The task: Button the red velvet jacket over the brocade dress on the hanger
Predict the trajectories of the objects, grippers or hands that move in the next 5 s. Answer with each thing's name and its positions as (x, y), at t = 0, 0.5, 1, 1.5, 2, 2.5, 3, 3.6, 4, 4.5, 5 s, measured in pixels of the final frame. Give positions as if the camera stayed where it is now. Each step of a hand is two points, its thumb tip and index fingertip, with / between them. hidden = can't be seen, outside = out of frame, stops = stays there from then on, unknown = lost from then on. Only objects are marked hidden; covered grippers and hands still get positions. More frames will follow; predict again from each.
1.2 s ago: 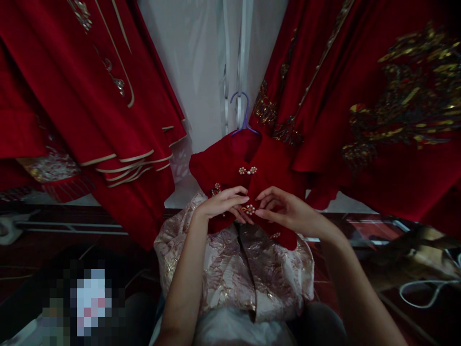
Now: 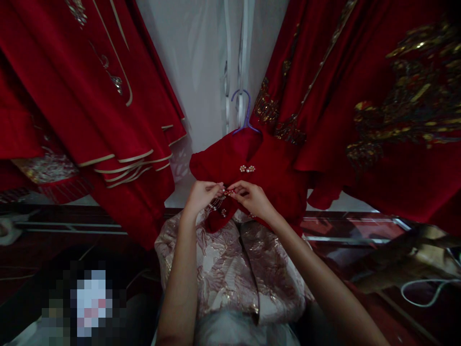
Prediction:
left hand: (223, 185)/(225, 188) (225, 191)/(225, 187) (221, 198)/(220, 192) (224, 223)/(228, 213) (223, 220)/(228, 215) (223, 219)/(226, 213) (225, 218)/(224, 208) (228, 216)/(228, 214) (228, 215)/(225, 216) (229, 221)/(224, 212) (232, 218)/(227, 211)
right hand: (233, 194)/(229, 190) (230, 189)/(226, 186) (237, 200)/(231, 192) (252, 209)/(247, 208) (249, 219)/(249, 214) (239, 214)/(240, 210) (234, 211)/(235, 207) (233, 212)/(231, 208) (233, 213)/(232, 210) (240, 211)/(243, 205) (234, 217)/(234, 212)

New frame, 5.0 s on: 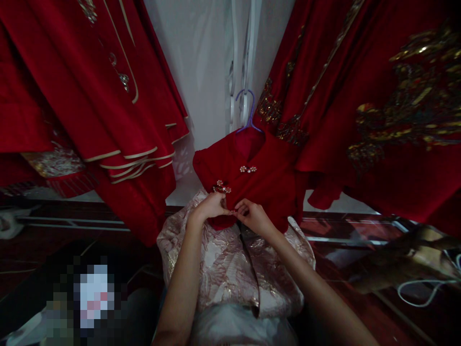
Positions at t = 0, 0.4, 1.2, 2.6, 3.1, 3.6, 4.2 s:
red velvet jacket: (250, 179) (250, 181) (252, 182) (256, 185) (252, 163) (254, 163) (214, 189)
pink and gold brocade dress: (236, 261) (236, 261) (236, 261) (236, 261) (236, 261) (236, 261) (248, 242)
left hand: (234, 215)/(229, 208) (223, 185)/(226, 186) (237, 182)/(238, 184) (255, 167)/(252, 164) unknown
right hand: (236, 214)/(236, 210) (246, 219)/(244, 215) (257, 230)/(255, 225) (268, 175)/(266, 169) (267, 158)/(286, 153) (289, 153)/(303, 164) (307, 150)/(304, 150)

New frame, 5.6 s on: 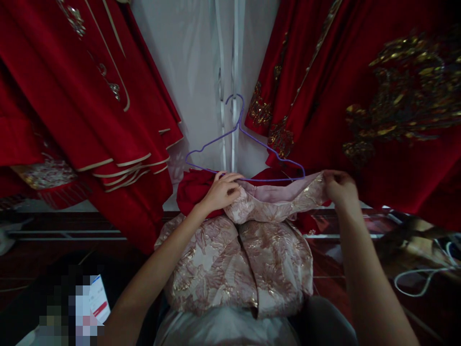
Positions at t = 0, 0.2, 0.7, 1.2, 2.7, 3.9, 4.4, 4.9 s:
red velvet jacket: (202, 190) (202, 190) (202, 190) (202, 190) (201, 196) (230, 173) (239, 167) (243, 165)
left hand: (240, 191)/(239, 196) (240, 192)/(239, 198) (247, 187)/(248, 192) (178, 170)/(180, 174) (184, 153)/(183, 159) (226, 153)/(224, 154) stops
right hand: (327, 174)/(325, 174) (323, 165)/(321, 166) (278, 146)/(276, 145) (283, 144)/(283, 144) (281, 146)/(283, 148) (266, 154)/(265, 164) (273, 157)/(276, 152) (315, 144)/(316, 139)

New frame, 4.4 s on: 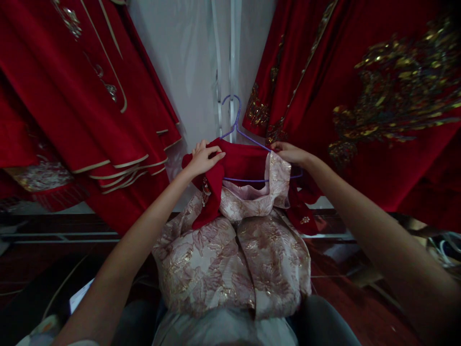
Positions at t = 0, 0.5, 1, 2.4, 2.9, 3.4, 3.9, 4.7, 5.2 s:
red velvet jacket: (236, 168) (240, 166) (242, 168) (246, 178) stops
left hand: (223, 153)/(221, 155) (223, 154)/(221, 156) (226, 156)/(223, 157) (241, 183)/(238, 178) (242, 183)/(240, 178) (242, 181)/(239, 181) (240, 183)/(239, 182) (243, 180)/(246, 177) (246, 187)/(244, 178)
right hand: (270, 158)/(272, 153) (310, 144)/(311, 139) (289, 151)/(292, 153) (245, 178)/(246, 172) (243, 173)/(248, 170) (244, 179)/(245, 176) (242, 181)/(245, 176) (244, 176)/(244, 169) (248, 201)/(248, 174)

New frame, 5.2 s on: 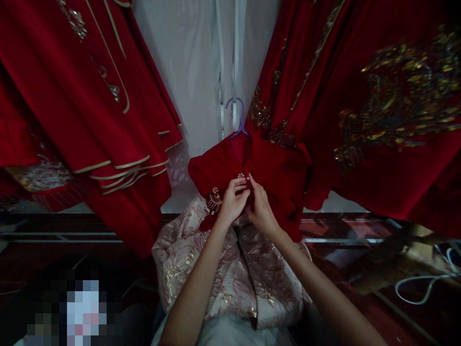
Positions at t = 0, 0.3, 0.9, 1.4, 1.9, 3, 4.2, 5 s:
left hand: (248, 191)/(246, 181) (243, 189)/(245, 183) (252, 196)/(251, 186) (247, 202)/(248, 207) (219, 190)/(222, 190) (216, 196)/(223, 192) (220, 195)/(219, 191) (226, 227)/(223, 212)
right hand: (250, 205)/(251, 177) (271, 196)/(266, 176) (283, 190)/(273, 182) (251, 209)/(253, 204) (245, 207)/(250, 201) (227, 196)/(230, 190) (227, 194)/(229, 190) (244, 219)/(242, 212)

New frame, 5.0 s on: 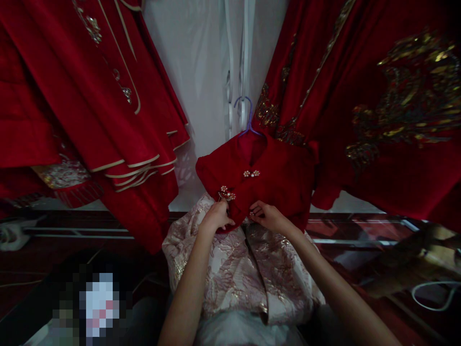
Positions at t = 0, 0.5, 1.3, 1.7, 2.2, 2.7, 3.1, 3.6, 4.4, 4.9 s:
left hand: (234, 225)/(231, 210) (232, 220)/(234, 218) (230, 217)/(232, 212) (234, 218)/(233, 217) (230, 220)/(232, 217) (231, 220)/(233, 219) (226, 218)/(230, 216) (234, 222)/(230, 216) (233, 219)/(231, 215) (227, 198)/(225, 195)
right hand: (252, 217)/(250, 210) (249, 222)/(248, 216) (239, 217)/(239, 212) (239, 216)/(238, 214) (238, 217)/(236, 216) (238, 216)/(236, 215) (240, 217)/(240, 213) (243, 234)/(241, 228) (236, 219)/(236, 216) (242, 229)/(243, 224)

